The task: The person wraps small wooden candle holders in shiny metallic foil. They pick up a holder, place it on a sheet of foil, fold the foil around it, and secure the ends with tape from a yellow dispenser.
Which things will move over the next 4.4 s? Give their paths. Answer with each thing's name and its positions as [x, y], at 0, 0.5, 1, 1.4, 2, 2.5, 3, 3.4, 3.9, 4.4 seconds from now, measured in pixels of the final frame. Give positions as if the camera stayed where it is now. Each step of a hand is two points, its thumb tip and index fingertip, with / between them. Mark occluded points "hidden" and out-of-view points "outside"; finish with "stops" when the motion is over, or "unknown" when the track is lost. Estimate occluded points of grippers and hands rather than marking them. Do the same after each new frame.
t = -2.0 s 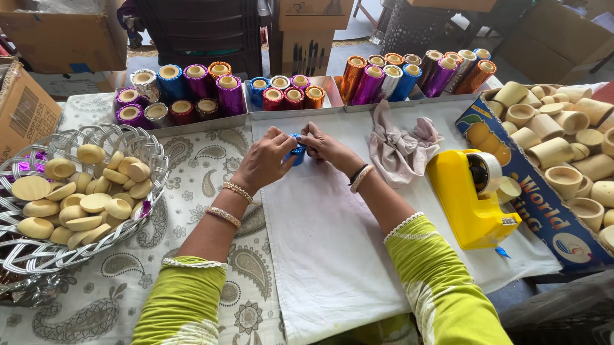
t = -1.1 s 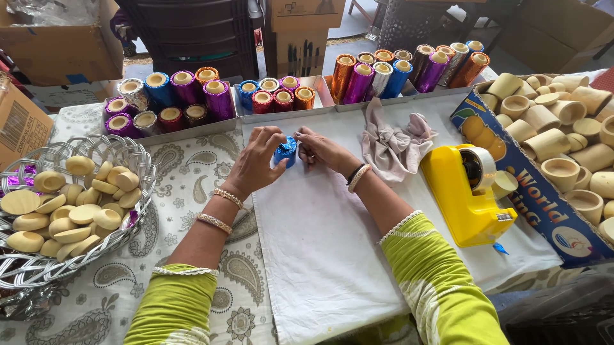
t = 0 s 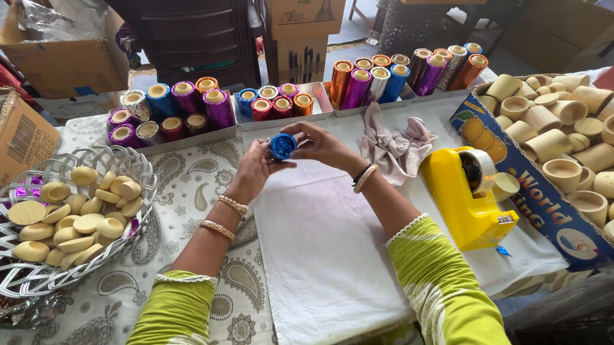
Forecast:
blue foil-wrapped candle holder: [282, 148] [288, 159] [292, 158] [292, 161] [293, 162] [291, 160] [291, 159] [292, 161] [282, 169] [283, 171]
left hand: [263, 139]/[273, 142] [272, 149]/[277, 151] [297, 160]/[284, 137] [301, 178]/[285, 138] [300, 183]/[282, 136] [292, 180]/[287, 142] [296, 181]/[294, 144] [286, 178]/[294, 160] [286, 175]/[290, 154] [279, 163]/[274, 152]
right hand: [292, 157]/[282, 132] [298, 155]/[287, 142] [300, 161]/[292, 146] [300, 153]/[299, 147] [300, 153]/[302, 148] [299, 169]/[293, 151] [298, 170]/[299, 150] [298, 171]/[295, 151] [300, 168]/[295, 153] [294, 171]/[292, 158]

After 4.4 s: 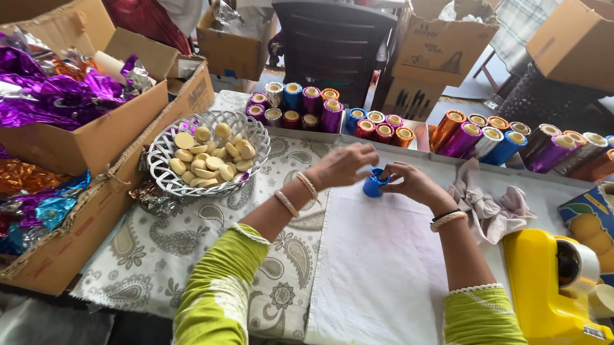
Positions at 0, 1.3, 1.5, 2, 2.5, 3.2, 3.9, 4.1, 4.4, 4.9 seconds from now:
blue foil-wrapped candle holder: [375, 183] [377, 183] [377, 182] [376, 168] [376, 168] [376, 168] [376, 168] [376, 168] [374, 173] [374, 176]
small round wooden lid: hidden [216, 118] [258, 109] [383, 142] [387, 142] [392, 143] [380, 163] [378, 164] stops
pale pink cloth: [487, 206] [487, 206] [487, 206] [465, 206] [386, 150] [422, 166] [472, 187] stops
left hand: [372, 176]/[372, 165] [222, 126]/[226, 118] [264, 119]/[268, 103] [388, 154]/[394, 136] [384, 148]/[386, 134] [398, 155]/[400, 136] [382, 169]/[387, 161] [381, 170]/[385, 163] [379, 173]/[385, 162] [377, 160]/[380, 156]
right hand: [380, 190]/[383, 178] [379, 189]/[382, 179] [383, 188]/[383, 174] [456, 198]/[457, 185] [387, 154]/[387, 139] [423, 135]/[434, 143] [409, 161]/[411, 162] [386, 167]/[391, 166] [381, 170]/[388, 171] [387, 166]/[391, 164]

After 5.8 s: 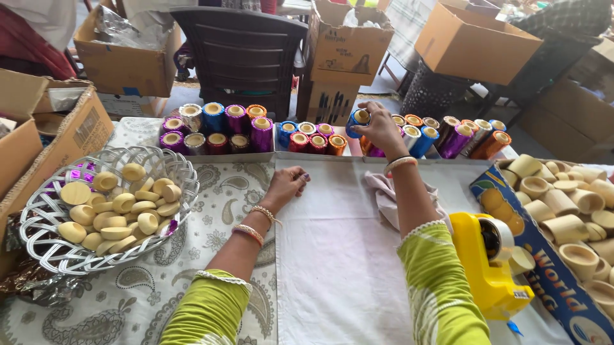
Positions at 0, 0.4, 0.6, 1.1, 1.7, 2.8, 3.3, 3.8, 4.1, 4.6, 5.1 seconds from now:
blue foil-wrapped candle holder: [357, 124] [351, 122] [352, 121] [352, 137] stops
small round wooden lid: [362, 116] [355, 113] [356, 113] [350, 126] stops
pale pink cloth: [398, 198] [398, 198] [398, 198] [398, 198] [398, 198] [398, 198] [398, 198] [398, 198] [398, 198] [380, 192] [343, 208]
wooden cup candle holder: hidden hidden hidden hidden hidden hidden hidden [428, 187] [351, 187] [342, 178] [343, 180]
left hand: [308, 175]/[308, 180] [311, 176]/[311, 180] [311, 176]/[311, 180] [311, 177]/[312, 180] [313, 179]/[312, 180] [383, 263]/[392, 265] [363, 253]/[373, 254] [367, 218]/[377, 189] [347, 190]/[350, 180] [339, 175]/[339, 173] [346, 182]/[339, 175]
right hand: [353, 129]/[360, 107] [348, 125]/[354, 107] [349, 124]/[354, 107] [342, 128]/[347, 122] [363, 130]/[369, 129] [542, 179]/[557, 168] unknown

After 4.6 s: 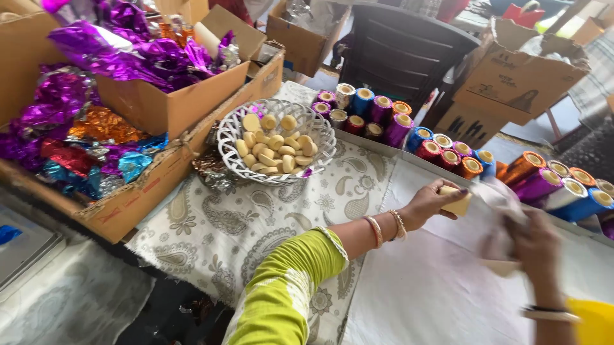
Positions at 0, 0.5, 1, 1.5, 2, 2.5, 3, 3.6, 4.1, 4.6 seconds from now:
pale pink cloth: [501, 225] [464, 216] [498, 210] [489, 215] [484, 223] [506, 258] [557, 267] [547, 263] stops
wooden cup candle holder: [455, 200] [459, 201] [480, 231] [476, 229] [453, 220] [464, 221] [451, 215] [444, 218] stops
silver and copper foil sheet: [217, 172] [217, 172] [217, 172] [217, 172] [217, 172] [217, 172] [217, 172] [217, 172] [217, 172] [208, 185]
left hand: [463, 191]/[460, 190] [472, 198]/[465, 190] [495, 247]/[498, 210] [485, 252]/[498, 214] [464, 234]/[478, 209] [475, 239]/[489, 212] [464, 231]/[474, 204] [309, 154]/[310, 149] [146, 148]/[143, 147] [188, 173]/[190, 174]
right hand: [505, 218]/[514, 214] [463, 214]/[475, 205] [529, 217]/[503, 198] [501, 219]/[485, 213] [487, 220]/[488, 205] [509, 232]/[510, 249] [492, 246]/[503, 241] [492, 239]/[510, 238] stops

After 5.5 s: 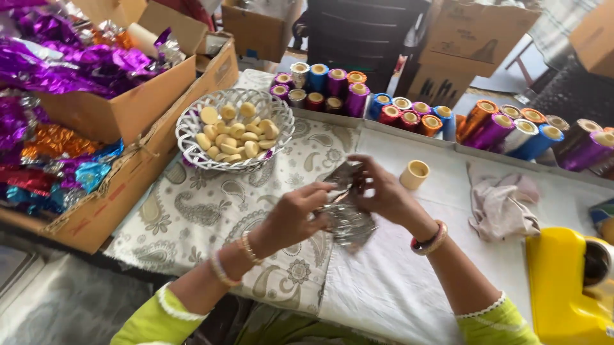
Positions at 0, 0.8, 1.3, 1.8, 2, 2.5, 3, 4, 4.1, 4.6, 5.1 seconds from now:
wooden cup candle holder: [413, 174] [413, 174] [413, 174] [413, 174] [413, 174] [413, 174] [413, 174] [413, 174] [413, 174] [413, 174] [426, 174]
silver and copper foil sheet: [345, 206] [373, 210] [378, 177] [384, 174] [381, 177] [378, 180] [374, 186] [370, 184] [373, 185] [378, 185] [381, 185]
left hand: [325, 212]/[322, 205] [371, 232]/[374, 201] [364, 161]/[357, 156] [374, 157]/[382, 152] [394, 208]/[395, 175] [383, 220]/[380, 176] [363, 190]/[349, 176] [373, 168]/[370, 144] [385, 180]/[388, 159] [391, 193]/[390, 160] [397, 205]/[399, 173]
right hand: [348, 197]/[349, 160] [375, 177]/[386, 154] [412, 154]/[419, 143] [420, 151]/[430, 138] [418, 153]/[431, 142] [392, 210]/[395, 173] [396, 233]/[389, 181] [396, 233]/[389, 181] [396, 232]/[389, 182] [428, 196]/[439, 193] [424, 186]/[429, 164]

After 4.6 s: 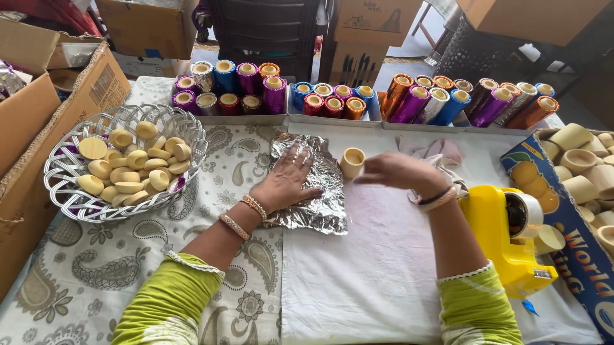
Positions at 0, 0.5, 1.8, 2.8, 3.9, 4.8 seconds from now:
wooden cup candle holder: [352, 162] [352, 161] [311, 174] hidden hidden hidden
silver and copper foil sheet: [307, 186] [309, 185] [309, 187] [314, 163] stops
left hand: [321, 191]/[314, 156] [330, 201]/[325, 166] [306, 154]/[299, 157] [294, 150]/[292, 149] [321, 175]/[316, 169] [322, 190]/[315, 160]
right hand: [356, 188]/[367, 180] [351, 176]/[352, 152] [310, 191]/[306, 162] [355, 143]/[318, 153] [326, 159]/[330, 148] [328, 158]/[329, 152]

